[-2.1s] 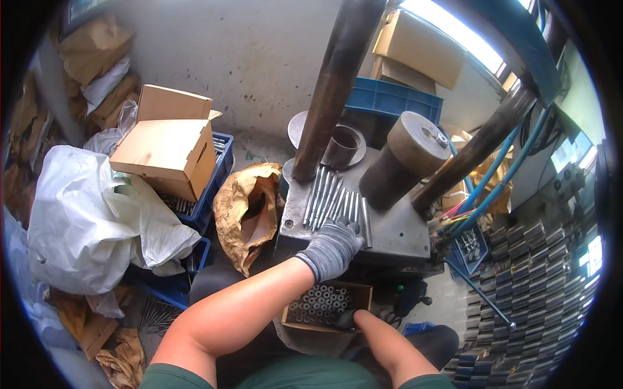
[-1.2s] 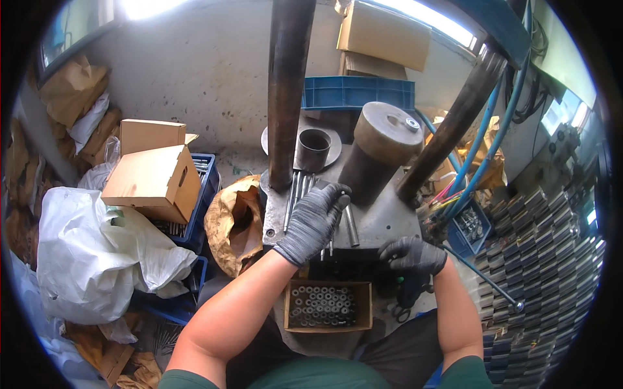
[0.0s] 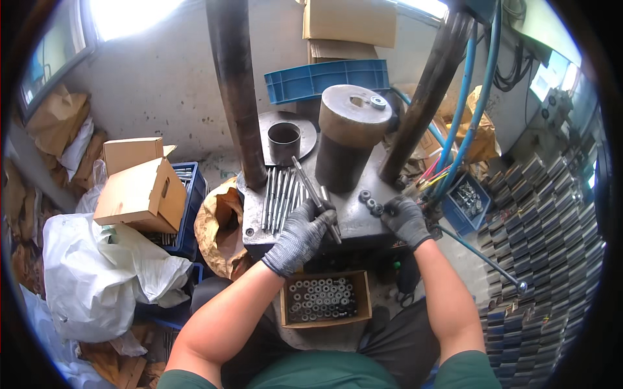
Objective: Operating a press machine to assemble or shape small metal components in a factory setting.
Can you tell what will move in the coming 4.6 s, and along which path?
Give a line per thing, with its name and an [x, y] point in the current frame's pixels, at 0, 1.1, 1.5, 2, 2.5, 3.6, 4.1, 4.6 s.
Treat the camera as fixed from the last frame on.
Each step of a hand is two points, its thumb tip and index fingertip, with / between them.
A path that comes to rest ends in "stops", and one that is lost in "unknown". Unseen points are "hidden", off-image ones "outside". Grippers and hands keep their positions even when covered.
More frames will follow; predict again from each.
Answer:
steel shaft: [316, 198] [374, 239] [374, 240] [372, 240] [434, 198] [444, 354] [439, 346] hidden
small ring bearing: [388, 209] [378, 230] [377, 231] [375, 233] hidden hidden hidden hidden
left hand: [334, 213]/[332, 210] [370, 276]/[368, 263] [368, 273]/[365, 260] [362, 272]/[360, 257] [364, 262]/[361, 244] [316, 317]/[324, 301] [305, 316]/[308, 302] [305, 314]/[304, 300]
right hand: [386, 216]/[386, 207] [402, 216]/[394, 208] [385, 221]/[371, 220] [380, 224]/[362, 227] [420, 192]/[413, 191] [452, 351]/[447, 350] [436, 340]/[441, 336] [430, 336]/[432, 330]

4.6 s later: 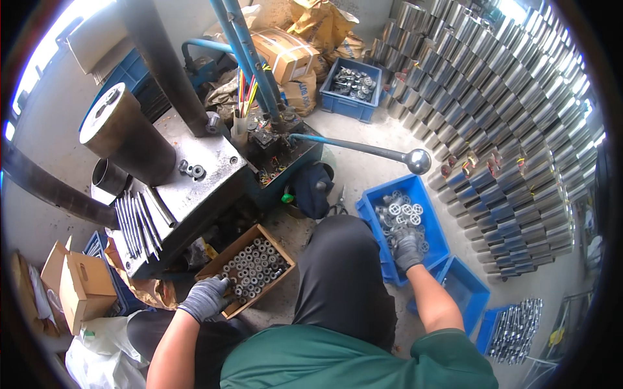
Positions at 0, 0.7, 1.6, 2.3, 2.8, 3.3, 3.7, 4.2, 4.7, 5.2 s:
steel shaft: hidden hidden [232, 229] [205, 223] [150, 159] [105, 86] [107, 81] [107, 78] [111, 74] hidden
steel sleeve tube: [161, 205] [161, 205] [161, 205] [158, 209] [94, 145] [89, 53] [91, 48] [91, 43] [95, 38] [99, 40]
blue lever with ball knob: [356, 147] [356, 147] [356, 147] [335, 139] [334, 140] [332, 143] [331, 143] [344, 163] stops
cylindrical metal rotor: hidden hidden [258, 250] [228, 237] hidden hidden hidden hidden hidden hidden
small ring bearing: hidden hidden [229, 226] [198, 217] [119, 171] [101, 81] [104, 76] [104, 73] [107, 67] [110, 70]
left hand: [234, 298]/[227, 285] [248, 290]/[241, 282] [251, 236]/[247, 230] [210, 219]/[217, 221] [130, 172]/[123, 164] [112, 88]/[110, 85] [116, 83]/[115, 83] [111, 78]/[111, 79] [114, 75]/[116, 77] [117, 74]/[117, 75]
right hand: [396, 237]/[395, 229] [399, 231]/[400, 225] [302, 163]/[264, 160] [377, 171]/[363, 139] [369, 169]/[364, 151] [363, 171]/[355, 153] [369, 180]/[364, 164] [387, 224]/[393, 213] [385, 218]/[395, 212] [387, 214]/[393, 207]

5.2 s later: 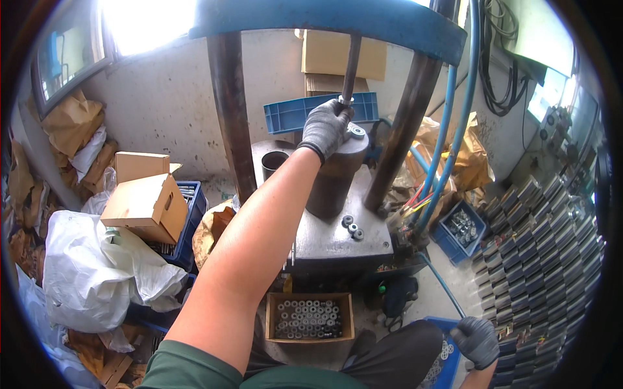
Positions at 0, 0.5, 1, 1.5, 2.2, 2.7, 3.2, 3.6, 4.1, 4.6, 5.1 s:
blue lever with ball knob: [445, 287] [469, 244] [445, 288] [448, 286] [447, 283] [446, 281] [464, 255] [465, 234] [469, 236] [471, 249] [478, 283]
small ring bearing: [357, 234] [357, 234] [357, 234] [357, 234] [357, 234] [357, 234] [357, 234] [357, 234] [357, 234] [362, 253] [367, 273]
left hand: [351, 110]/[346, 109] [349, 102]/[337, 103] [345, 96]/[346, 98] [344, 101]/[346, 105] [341, 103]/[343, 106] [340, 104]/[344, 107] [338, 103]/[343, 106] [326, 101]/[330, 94] [351, 155]/[354, 130] [345, 261]/[357, 249] [365, 269]/[369, 254]
right hand: [454, 333]/[458, 331] [515, 206]/[514, 198] [450, 340]/[452, 334] [458, 337]/[457, 328] [462, 328]/[460, 321] [465, 323]/[463, 314] [509, 224]/[510, 214] [499, 172]/[499, 167] [501, 184]/[498, 172] [501, 208]/[501, 200] [418, 286]/[419, 269]

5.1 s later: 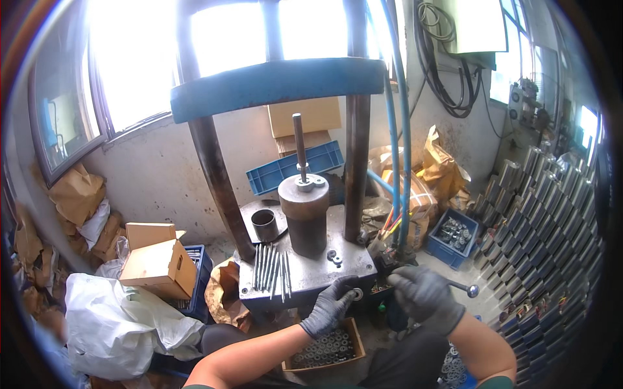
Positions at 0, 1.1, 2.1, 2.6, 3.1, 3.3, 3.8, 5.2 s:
steel shaft: [304, 173] hidden hidden [310, 173] [314, 172] [315, 172] [318, 172] [321, 175]
steel sleeve tube: [300, 139] [295, 138] [305, 135] [259, 151] [270, 144] [272, 149] [286, 131] [314, 121]
cylindrical metal rotor: [306, 185] hidden hidden [305, 168] [309, 168] [311, 170] [315, 168] [322, 160]
small ring bearing: [356, 293] hidden hidden hidden [322, 179] stops
left hand: [354, 290]/[355, 277] [304, 160]/[299, 162] [316, 159]/[308, 161] [293, 152]/[292, 155] [306, 153]/[305, 154] [300, 154]/[301, 156] [308, 148]/[308, 151] [327, 142]/[321, 146]
right hand: [398, 291]/[394, 277] [358, 263]/[359, 255] [322, 184]/[322, 176] [321, 183]/[321, 173] [322, 181]/[324, 169] [318, 181]/[320, 170] [341, 207]/[338, 198] [457, 310]/[456, 306]

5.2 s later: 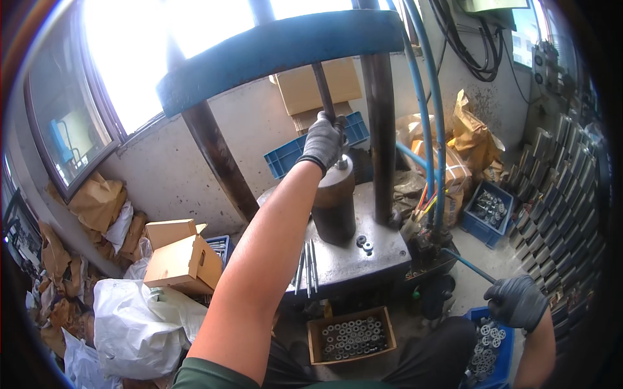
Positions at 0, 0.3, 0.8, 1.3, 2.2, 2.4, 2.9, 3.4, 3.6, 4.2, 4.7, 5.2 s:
steel sleeve tube: [324, 92] [326, 90] [326, 90] [332, 86] [334, 87] [337, 87] [335, 86] [335, 86] [334, 87] [337, 85] [334, 85] [341, 159]
blue lever with ball knob: [472, 266] [473, 279] [473, 278] [480, 225] [471, 272] [472, 273] [474, 275] [473, 273] [474, 272] [474, 273] [481, 224] [478, 231]
left hand: [343, 115]/[337, 120] [345, 112]/[338, 119] [345, 113]/[337, 120] [346, 116]/[340, 117] [346, 119]/[340, 120] [347, 118]/[340, 120] [347, 118]/[340, 121] [347, 118]/[341, 122] [345, 118]/[338, 122] [348, 117]/[340, 121] [346, 117]/[339, 121] [355, 171]/[351, 160]
right hand: [492, 305]/[491, 299] [482, 332]/[489, 328] [490, 326]/[488, 318] [502, 162]/[502, 139] [490, 319]/[489, 313] [490, 321]/[489, 316] [491, 323]/[488, 319] [492, 321]/[489, 314] [491, 320]/[488, 313] [494, 325]/[489, 319] [500, 166]/[499, 159] [503, 183]/[500, 177]

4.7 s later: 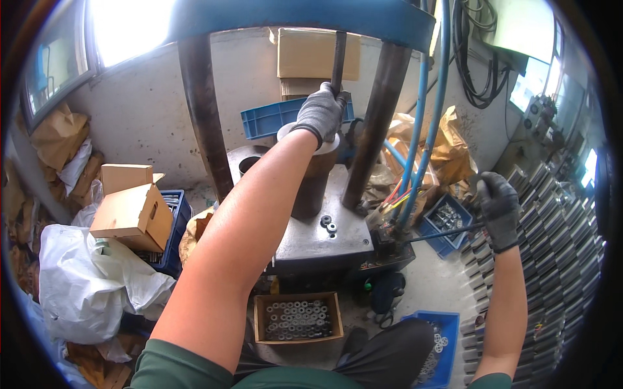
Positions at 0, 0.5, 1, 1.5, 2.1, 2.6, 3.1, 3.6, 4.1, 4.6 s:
steel shaft: hidden hidden [317, 266] [304, 296] [316, 287] [443, 366] outside hidden hidden hidden
steel sleeve tube: [338, 62] [328, 133] [301, 229] [287, 234] [292, 237] [288, 233] stops
blue lever with ball knob: [448, 232] [442, 239] [433, 263] [452, 269] stops
cylindrical metal rotor: hidden hidden [323, 280] [308, 319] [318, 316] [425, 380] outside hidden hidden hidden
small ring bearing: hidden hidden [314, 258] [302, 289] [317, 291] [439, 370] hidden hidden hidden hidden
small ring bearing: hidden hidden [328, 291] [310, 331] hidden hidden hidden hidden hidden hidden
left hand: [344, 95]/[335, 96] [347, 148]/[344, 136] [317, 250]/[320, 258] [312, 283]/[314, 293] [299, 296]/[307, 288] [290, 321]/[299, 314] [288, 326]/[295, 316] [300, 318]/[306, 306] [267, 272]/[275, 255] [270, 243]/[272, 231]
right hand: [481, 184]/[482, 178] [479, 201]/[477, 195] [455, 279]/[455, 269] [341, 309]/[332, 303] [344, 291]/[323, 293] [430, 376]/[430, 371] outside [447, 339]/[447, 331] [349, 251]/[347, 239] [340, 239]/[343, 232]

